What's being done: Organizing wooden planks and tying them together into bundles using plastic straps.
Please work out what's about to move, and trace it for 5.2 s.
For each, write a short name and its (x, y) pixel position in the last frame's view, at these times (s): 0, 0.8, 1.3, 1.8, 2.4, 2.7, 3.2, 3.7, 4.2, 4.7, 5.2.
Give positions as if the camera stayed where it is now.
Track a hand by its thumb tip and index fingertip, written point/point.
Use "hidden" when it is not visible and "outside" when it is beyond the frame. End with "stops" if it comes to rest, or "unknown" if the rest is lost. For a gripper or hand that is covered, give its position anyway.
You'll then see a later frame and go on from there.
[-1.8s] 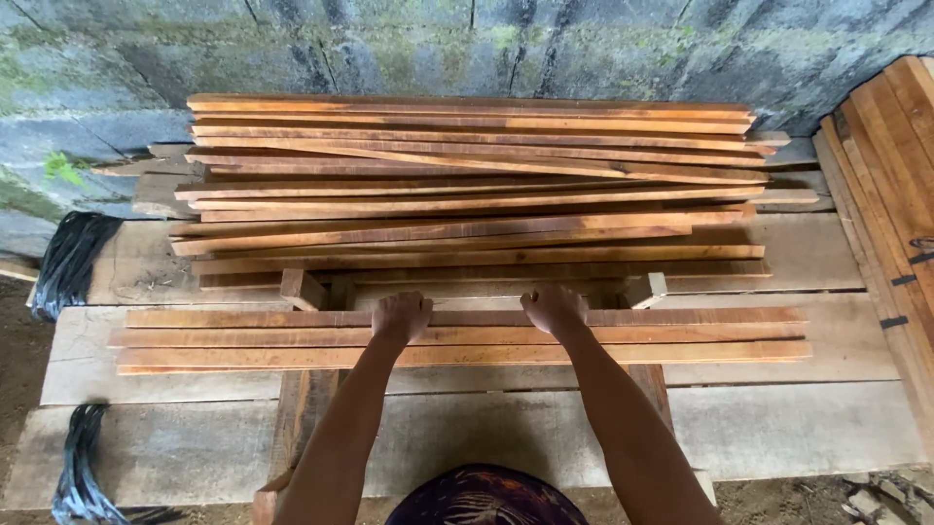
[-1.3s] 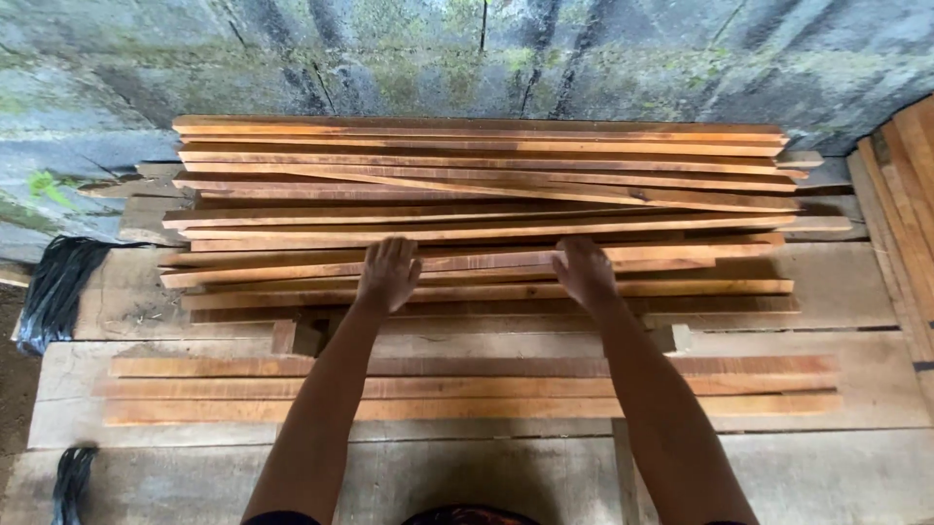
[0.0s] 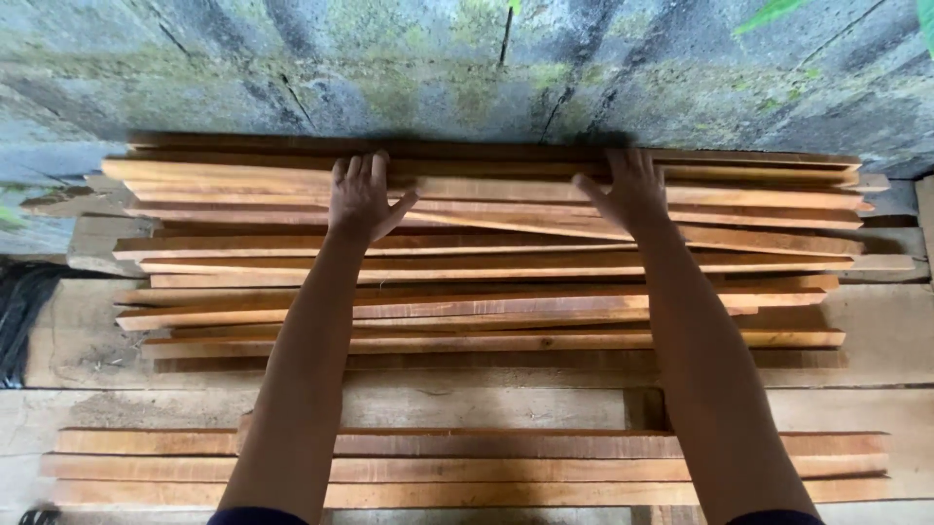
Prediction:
long orange wooden slat: hidden (484, 150) (483, 141) (488, 171) (507, 210) (499, 254) (496, 361) (502, 500) (485, 493) (485, 485) (481, 485)
long orange wooden slat: (489, 188) (484, 219) (513, 201) stops
long brown wooden slat: (489, 201) (483, 238) (499, 221) stops
long tan wooden slat: (485, 212) (483, 255) (491, 242) stops
left hand: (415, 198)/(383, 165) (408, 218)/(384, 190) (396, 179)/(378, 129) (405, 186)/(379, 163) (373, 218)/(364, 207) (412, 261)/(399, 243) (408, 384)/(392, 370) (423, 512)/(396, 482) (421, 513)/(406, 484) (393, 507)/(385, 497) (389, 502)/(392, 494)
right hand: (577, 184)/(608, 153) (553, 218)/(584, 204) (579, 183)/(605, 135) (580, 192)/(597, 153) (601, 196)/(612, 190) (607, 271)/(611, 252) (657, 366)/(669, 351) (614, 506)/(658, 487) (589, 514)/(613, 488) (596, 495)/(609, 487) (602, 493)/(610, 489)

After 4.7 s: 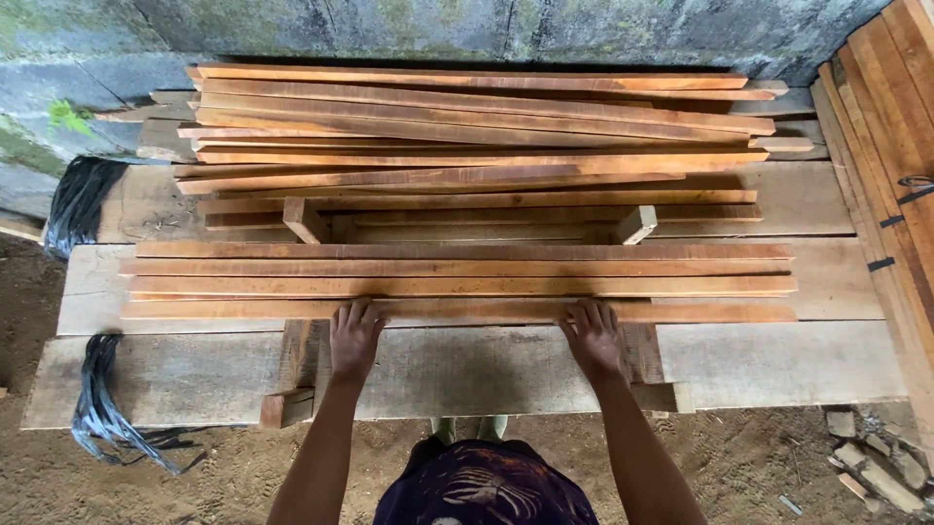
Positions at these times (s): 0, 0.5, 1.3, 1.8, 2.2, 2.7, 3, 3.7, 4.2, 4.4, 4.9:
left hand: (389, 322)/(382, 309) (385, 316)/(388, 304) (388, 322)/(390, 307) (391, 321)/(389, 310) (400, 314)/(398, 301) (399, 321)/(394, 269) (466, 320)/(467, 254) (467, 302)/(463, 244) (454, 301)/(445, 241) (449, 271)/(434, 252) (440, 223)/(428, 234)
right hand: (557, 320)/(566, 309) (561, 316)/(565, 303) (556, 315)/(559, 304) (567, 318)/(576, 302) (559, 320)/(566, 309) (546, 323)/(558, 267) (498, 321)/(494, 251) (485, 315)/(481, 249) (487, 297)/(487, 244) (487, 262)/(501, 254) (490, 217)/(501, 229)

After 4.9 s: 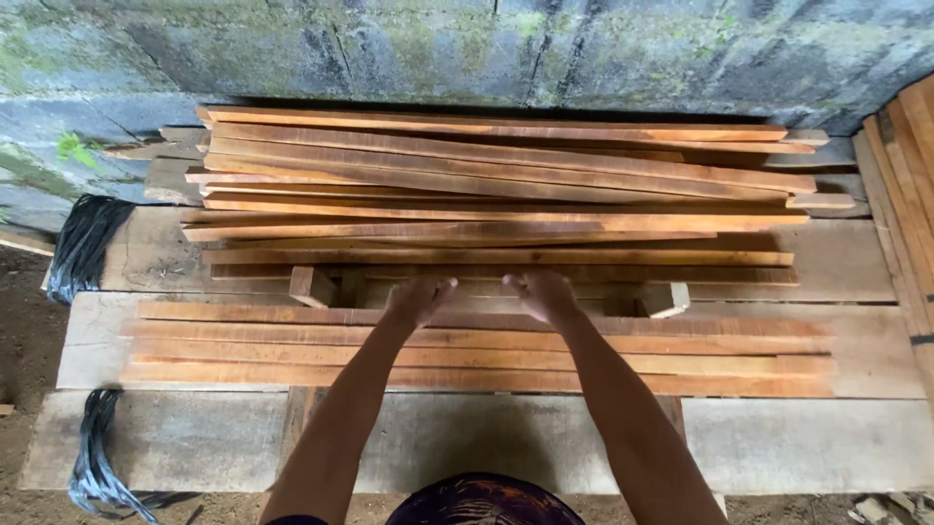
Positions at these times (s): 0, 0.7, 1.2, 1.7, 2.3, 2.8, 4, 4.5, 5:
long orange wooden slat: (508, 153) (508, 153) (508, 153) (508, 153) (498, 143) (494, 161) (497, 309) (479, 375) (480, 379)
left hand: (454, 286)/(439, 292) (439, 206)/(426, 177) (439, 216)/(425, 179) (432, 228)/(427, 212) (409, 156)/(408, 118) (401, 164)/(398, 139) (404, 322)/(378, 294) (407, 392)/(384, 369) (389, 394)/(388, 366)
right hand: (507, 285)/(517, 293) (530, 206)/(554, 163) (526, 211)/(549, 174) (529, 228)/(538, 193) (567, 166)/(580, 131) (572, 181)/(585, 153) (593, 326)/(635, 299) (588, 391)/(604, 371) (589, 393)/(601, 379)

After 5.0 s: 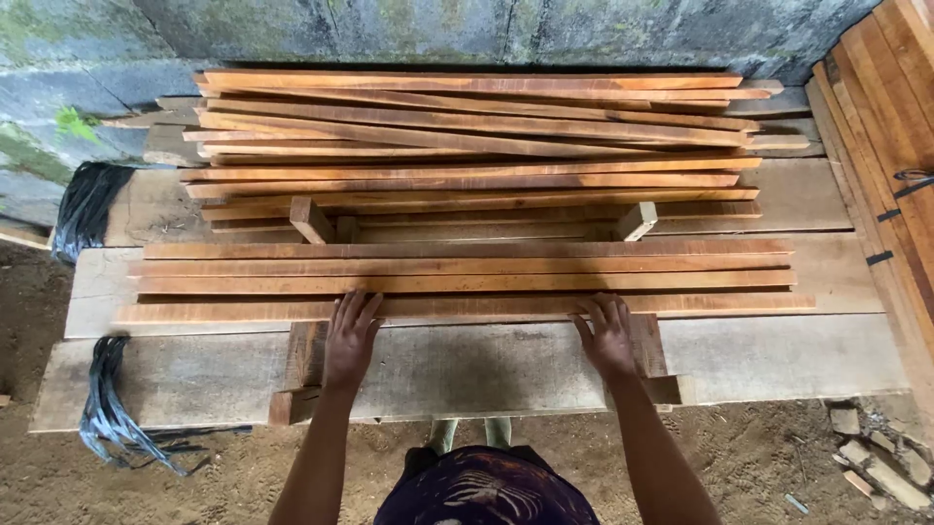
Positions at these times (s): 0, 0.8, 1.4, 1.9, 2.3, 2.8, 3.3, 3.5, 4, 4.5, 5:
long orange wooden slat: (467, 306) (468, 304) (465, 299) (466, 293) (466, 293) (465, 302) (468, 308) (467, 309) (473, 336) (466, 341) (466, 341)
left hand: (384, 322)/(382, 294) (378, 316)/(373, 294) (384, 307)/(368, 292) (377, 317)/(382, 292) (387, 326)/(385, 280) (373, 312)/(383, 275) (379, 327)/(375, 292) (370, 306)/(365, 303) (383, 338)/(380, 316) (382, 313)/(383, 295) (382, 309)/(373, 299)
right hand: (567, 316)/(577, 302) (570, 314)/(581, 291) (567, 308)/(574, 290) (565, 308)/(567, 286) (554, 317)/(559, 273) (573, 311)/(562, 273) (565, 318)/(571, 286) (573, 310)/(574, 291) (569, 334)/(572, 314) (566, 311)/(563, 291) (560, 307)/(572, 300)

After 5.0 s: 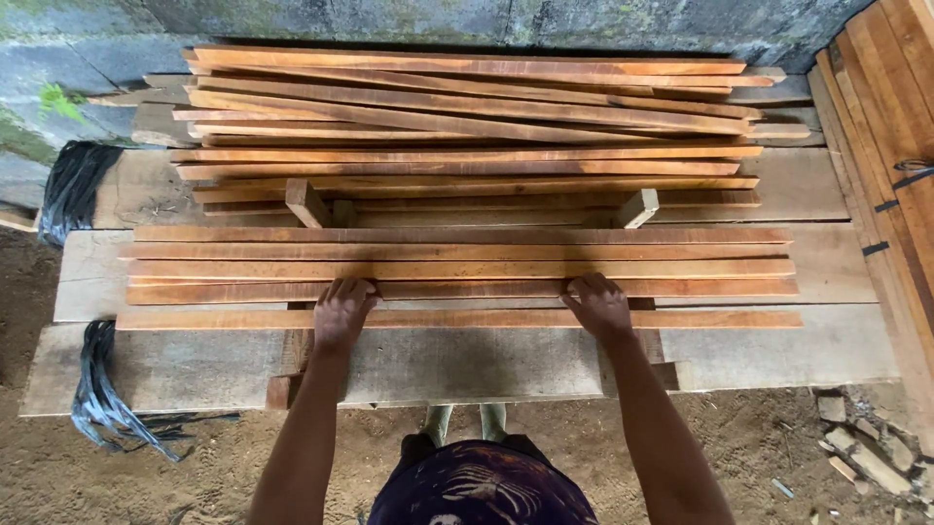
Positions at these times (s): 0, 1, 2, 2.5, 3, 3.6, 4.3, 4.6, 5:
long orange wooden slat: (461, 318) (461, 318) (461, 318) (461, 318) (469, 333) (470, 299) (471, 287) (469, 289) (469, 295)
left hand: (379, 300)/(370, 290) (383, 318)/(389, 301) (375, 301)/(376, 294) (388, 306)/(379, 287) (392, 342)/(392, 319) (391, 309)/(392, 279) (399, 306)/(394, 266) (395, 304)/(387, 284) (397, 305)/(384, 286)
right hand: (559, 299)/(571, 291) (570, 314)/(579, 304) (564, 304)/(566, 290) (558, 308)/(568, 289) (546, 341)/(550, 320) (553, 312)/(551, 284) (549, 299)/(569, 256) (555, 300)/(566, 278) (553, 304)/(562, 287)

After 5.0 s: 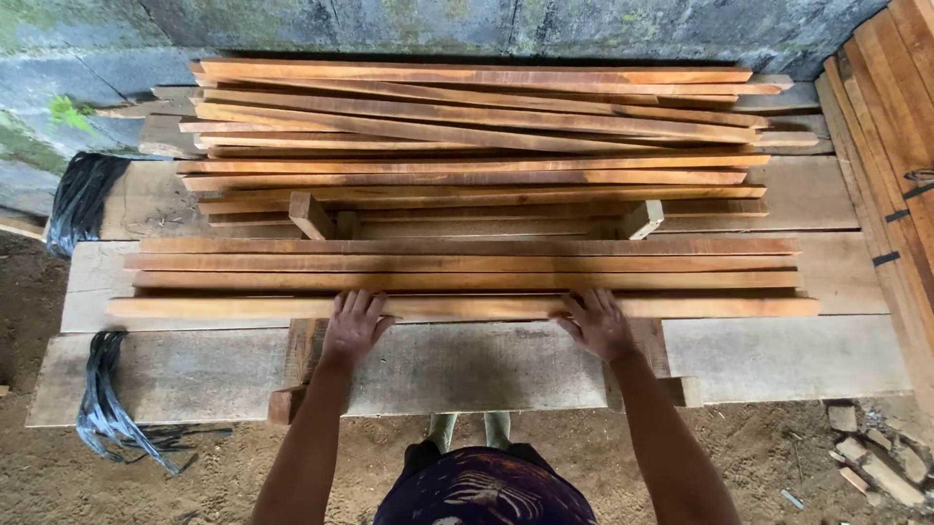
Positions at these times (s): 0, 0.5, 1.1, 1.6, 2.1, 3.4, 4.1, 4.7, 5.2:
left hand: (396, 316)/(383, 296) (407, 316)/(393, 269) (418, 325)/(426, 266) (413, 319)/(427, 265) (412, 319)/(427, 263) (503, 324)/(503, 260) (507, 319)/(514, 254) (604, 313)/(614, 252) (608, 319)/(612, 258)
right hand: (553, 315)/(562, 297) (548, 307)/(561, 270) (530, 315)/(541, 263) (530, 317)/(526, 258) (528, 315)/(526, 258) (505, 324)/(505, 252) (623, 319)/(633, 249) (624, 312)/(635, 246) (666, 313)/(678, 250)

